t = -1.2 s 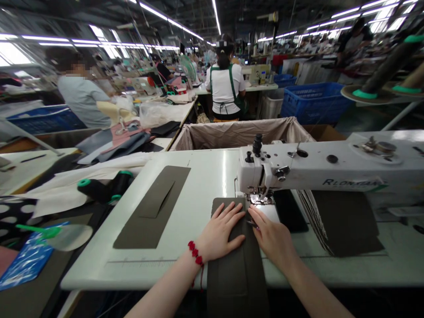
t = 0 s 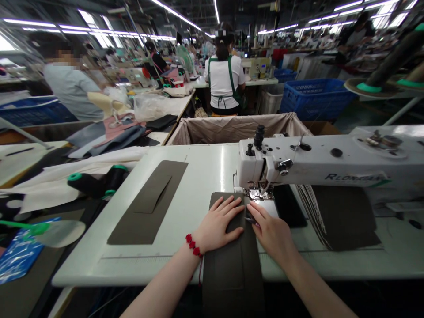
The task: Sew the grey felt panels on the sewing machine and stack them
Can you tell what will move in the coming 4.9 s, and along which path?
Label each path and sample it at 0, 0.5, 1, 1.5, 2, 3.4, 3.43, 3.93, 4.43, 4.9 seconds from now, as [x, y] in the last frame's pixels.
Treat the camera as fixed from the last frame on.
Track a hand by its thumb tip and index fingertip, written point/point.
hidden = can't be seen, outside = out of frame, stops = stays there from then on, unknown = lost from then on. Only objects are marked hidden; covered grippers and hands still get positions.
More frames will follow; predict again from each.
grey felt panel: [231, 254] [233, 242] [231, 223] [230, 204] [229, 187] hidden hidden [226, 168] [223, 169] [222, 175]
left hand: [243, 230]/[247, 207] [239, 226]/[247, 221] [240, 228]/[246, 220] [238, 225]/[245, 218] [237, 221]/[244, 212] unknown

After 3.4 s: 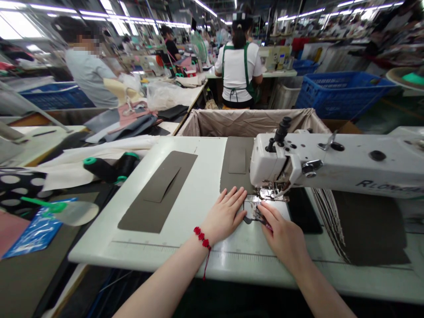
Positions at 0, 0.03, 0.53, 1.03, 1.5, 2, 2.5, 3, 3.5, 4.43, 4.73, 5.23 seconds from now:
grey felt panel: hidden hidden [238, 164] [235, 165] [233, 170] [220, 176] [206, 261] [229, 264] [229, 259] [226, 248] [211, 237] [145, 184]
small thread snips: [264, 223] [264, 223] [264, 222] [264, 222] [260, 225] [265, 223] [301, 254] [307, 310] [297, 289] [307, 308] [326, 289] [354, 262]
right hand: [266, 222]/[259, 206] [266, 223]/[259, 206] [267, 223]/[259, 207] [268, 224]/[260, 207] [267, 227]/[258, 209] [267, 227]/[261, 213] [293, 256]/[287, 248] outside [297, 300]/[296, 297] [306, 309]/[304, 274] [326, 297]/[315, 266] [341, 252]/[368, 228]

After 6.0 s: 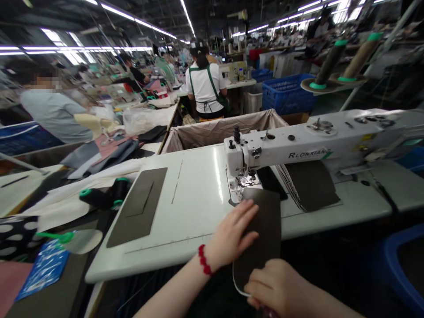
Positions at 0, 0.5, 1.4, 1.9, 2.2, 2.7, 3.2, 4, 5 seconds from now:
grey felt panel: [260, 238] [222, 260] [234, 226] [233, 226] [232, 226] [232, 224] [231, 216] [227, 195] [221, 176]
small thread snips: [265, 310] [254, 253] [244, 203] stops
left hand: [248, 230]/[250, 207] [226, 244]/[232, 224] [239, 221]/[239, 196] [239, 221]/[239, 196] [239, 221]/[239, 196] [238, 219]/[239, 197] [229, 208]/[240, 203] [230, 206]/[238, 200] [227, 202]/[235, 194]
right hand: [255, 301]/[253, 297] [243, 200]/[235, 187] [247, 202]/[240, 192] [247, 203]/[240, 192] [247, 202]/[240, 192] [247, 202]/[240, 192] [248, 202]/[240, 192] stops

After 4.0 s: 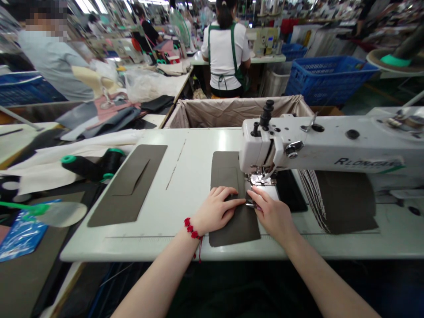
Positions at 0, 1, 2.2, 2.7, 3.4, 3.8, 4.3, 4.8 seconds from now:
grey felt panel: [233, 193] [229, 167] [225, 153] [226, 154] [215, 180] [193, 250] [213, 249] [218, 246]
small thread snips: [252, 205] [250, 204] [252, 205] [252, 205] [253, 206] [273, 203] [303, 273] [279, 262]
left hand: [234, 207]/[246, 202] [232, 202]/[243, 194] [236, 200]/[239, 182] [237, 200]/[239, 182] [224, 189]/[217, 174] [185, 243]/[203, 224] [251, 254]/[250, 236] [271, 260]/[270, 265]
right hand: [258, 206]/[249, 192] [260, 206]/[249, 192] [260, 206]/[249, 193] [259, 206]/[249, 193] [258, 207]/[248, 194] [270, 208]/[263, 196] [300, 278]/[297, 273] [282, 273]/[282, 276]

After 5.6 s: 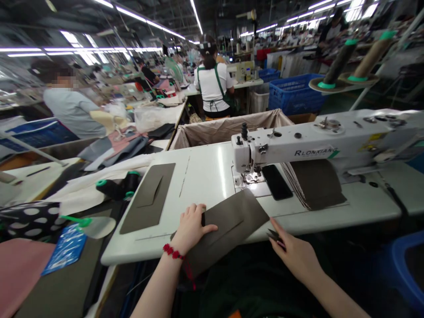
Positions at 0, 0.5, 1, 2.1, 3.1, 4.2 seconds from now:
grey felt panel: [223, 229] [151, 192] stops
grey felt panel: [317, 183] [317, 183] [317, 183] [290, 209] [235, 225] [239, 221]
small thread snips: [276, 238] [303, 236] [311, 202] [296, 284] [249, 198] [248, 198]
left hand: [215, 224]/[207, 209] [143, 183]/[137, 181] [147, 187]/[139, 189] [271, 211]/[278, 206] [239, 214]/[239, 194] [244, 212]/[244, 192]
right hand: [276, 241]/[272, 219] [297, 236]/[294, 232] [305, 199]/[315, 179] [296, 272]/[285, 265] [251, 198]/[245, 187] [251, 197]/[245, 186]

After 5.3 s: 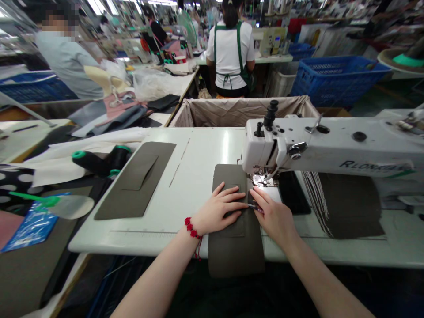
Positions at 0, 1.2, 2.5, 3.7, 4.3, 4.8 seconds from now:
grey felt panel: [234, 214] [232, 173] [231, 153] [221, 163] [213, 235] [229, 238]
small thread snips: [255, 207] [255, 207] [255, 206] [252, 205] [317, 258] [309, 279]
left hand: [240, 213]/[250, 208] [237, 206]/[247, 198] [242, 204]/[242, 182] [230, 189]/[228, 176] [216, 251]/[227, 232] [266, 267]/[273, 236]
right hand: [258, 206]/[251, 191] [258, 207]/[251, 191] [259, 207]/[252, 191] [261, 210]/[249, 193] [309, 257]/[298, 254] [306, 286]/[304, 285]

